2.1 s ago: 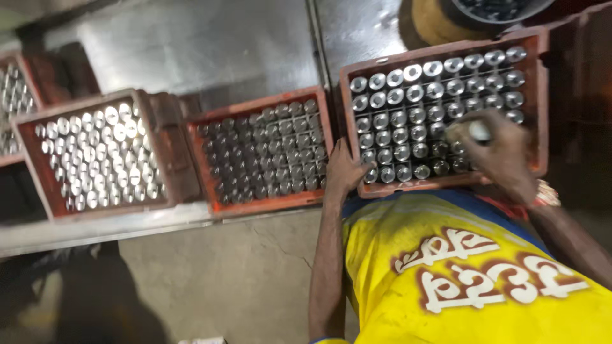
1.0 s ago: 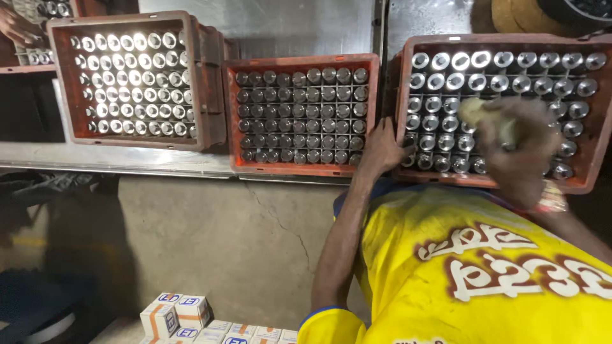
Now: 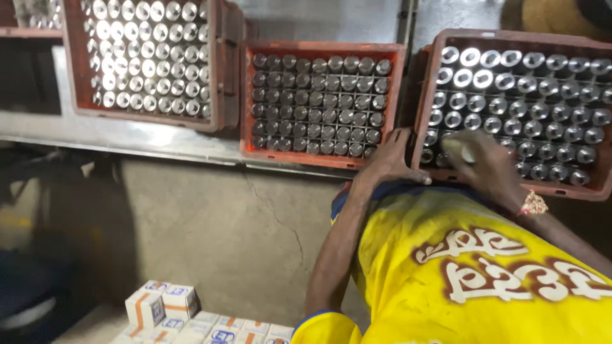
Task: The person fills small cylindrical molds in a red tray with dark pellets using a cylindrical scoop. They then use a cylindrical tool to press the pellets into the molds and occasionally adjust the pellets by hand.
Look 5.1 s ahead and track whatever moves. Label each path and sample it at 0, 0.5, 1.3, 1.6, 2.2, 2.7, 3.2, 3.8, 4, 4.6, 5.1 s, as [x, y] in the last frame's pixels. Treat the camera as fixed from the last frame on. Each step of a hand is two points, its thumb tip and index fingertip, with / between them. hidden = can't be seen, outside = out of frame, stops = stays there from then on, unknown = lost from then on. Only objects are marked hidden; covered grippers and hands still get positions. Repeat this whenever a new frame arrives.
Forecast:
pale cylindrical pressing tool: [461, 151] [552, 154] [599, 175] outside outside outside [571, 187] [531, 186] [561, 191] [532, 175] [459, 158]
left hand: [424, 182]/[408, 129] [428, 145]/[405, 131] [427, 136]/[407, 124] [425, 136]/[406, 122] [423, 136]/[402, 119] [425, 138]/[402, 121] [424, 139]/[398, 122] [424, 138]/[397, 122] [423, 138]/[392, 121] [426, 135]/[400, 120] [405, 122]/[403, 121]
right hand: [460, 146]/[468, 131] [510, 148]/[530, 131] [565, 154]/[578, 155] [609, 158]/outside outside outside [580, 182]/[601, 175] [536, 185]/[556, 173] [530, 184]/[550, 172] [522, 175]/[545, 166] [442, 164]/[448, 152]

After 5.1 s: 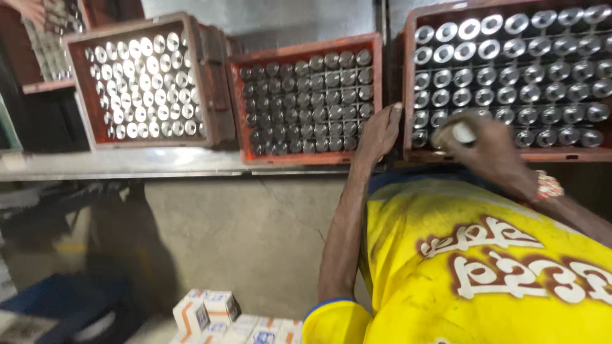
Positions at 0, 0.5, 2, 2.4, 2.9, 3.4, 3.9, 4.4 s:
pale cylindrical pressing tool: [455, 135] [439, 145] hidden outside stops
left hand: [397, 107]/[397, 106] [383, 112]/[385, 120] outside [439, 17]/[426, 6] [423, 45]/[411, 21] [429, 44]/[417, 36] [435, 23]/[426, 12] [471, 30]/[466, 11]
right hand: [435, 144]/[440, 131] [438, 152]/[437, 127] outside [462, 45]/[460, 14] [444, 51]/[456, 22] [446, 56]/[448, 21] [478, 37]/[509, 3] [532, 29]/[546, 12]

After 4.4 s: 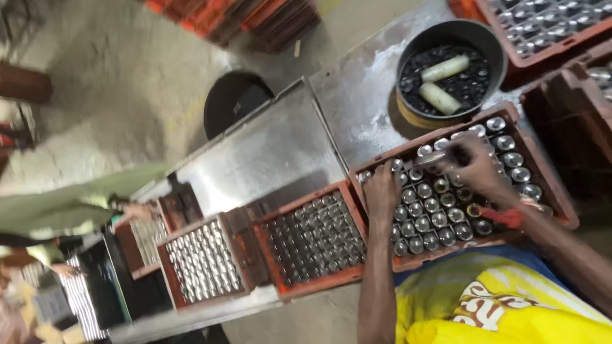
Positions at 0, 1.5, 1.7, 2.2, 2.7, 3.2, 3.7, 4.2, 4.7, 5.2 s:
shiny metal cylinder: hidden hidden hidden hidden [402, 161] [421, 161] hidden hidden hidden hidden
shiny metal cylinder: hidden hidden hidden hidden [522, 135] [499, 126] hidden hidden hidden hidden
left hand: [399, 169]/[389, 158] [405, 165]/[395, 155] [395, 164]/[390, 159] [411, 154]/[421, 147] [408, 165]/[403, 149] [430, 167]/[420, 147] [448, 144]/[462, 130] [450, 134]/[455, 127] [445, 149]/[438, 132] [453, 154]/[444, 136]
right hand: [435, 162]/[441, 145] [461, 151]/[475, 131] [439, 159]/[447, 140] [464, 152]/[476, 130] [501, 142]/[515, 128] [478, 141]/[486, 121] [481, 143]/[489, 115] [491, 156]/[502, 131] [490, 129]/[498, 110] [477, 149]/[480, 140]

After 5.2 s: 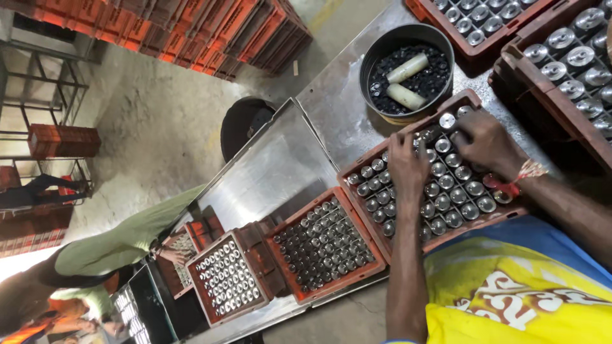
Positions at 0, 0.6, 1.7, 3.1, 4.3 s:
left hand: [431, 144]/[418, 129] [378, 171]/[377, 164] [362, 200]/[349, 187] [390, 178]/[391, 171] [413, 163]/[415, 154]
right hand: [456, 136]/[457, 126] [432, 155]/[436, 141] [385, 191]/[384, 173] [416, 177]/[416, 161] [440, 165]/[446, 144]

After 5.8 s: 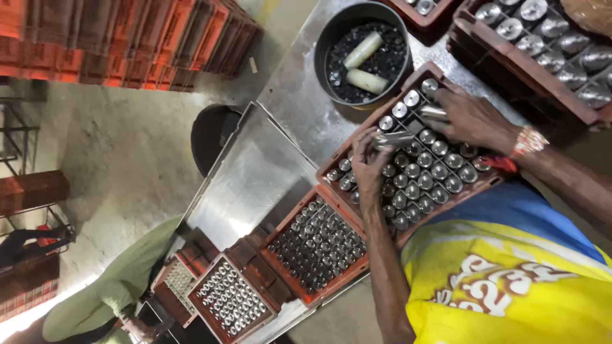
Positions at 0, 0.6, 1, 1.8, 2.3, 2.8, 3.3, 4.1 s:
shiny metal cylinder: hidden hidden [444, 124] [400, 135] stops
left hand: [392, 145]/[387, 133] [414, 129]/[405, 116] [365, 190]/[342, 189] [353, 220]/[337, 213] [359, 191]/[347, 179] [357, 207]/[353, 193] [373, 183]/[377, 171] [383, 184]/[371, 177]
right hand: [438, 118]/[431, 97] [446, 111]/[445, 89] [441, 130]/[444, 112] [381, 176]/[376, 157] [382, 185]/[373, 163] [385, 191]/[363, 178] [394, 173]/[398, 159] [398, 177]/[400, 160]

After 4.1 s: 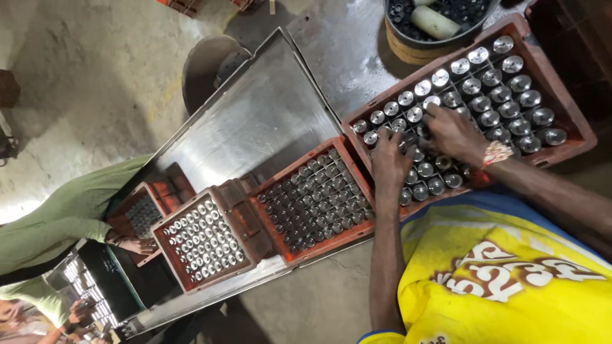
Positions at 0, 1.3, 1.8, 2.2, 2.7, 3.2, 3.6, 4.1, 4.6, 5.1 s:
shiny metal cylinder: hidden [492, 102] [475, 110] hidden hidden hidden hidden hidden hidden hidden
shiny metal cylinder: hidden hidden hidden hidden [458, 113] [469, 107] hidden hidden hidden hidden
left hand: [415, 146]/[404, 135] [423, 130]/[410, 112] [446, 125]/[441, 116] [470, 103]/[472, 98] [456, 102]/[458, 93] [478, 114]/[467, 93] [468, 114]/[464, 101] [398, 180]/[375, 165] [396, 174]/[376, 162] [372, 192]/[357, 181]
right hand: [427, 145]/[435, 127] [499, 103]/[497, 78] [467, 117]/[471, 97] [488, 108]/[493, 81] [507, 103]/[516, 87] [486, 108]/[500, 76] [500, 98]/[511, 75] [510, 96]/[524, 68] [526, 100]/[540, 70] [524, 95]/[527, 69]

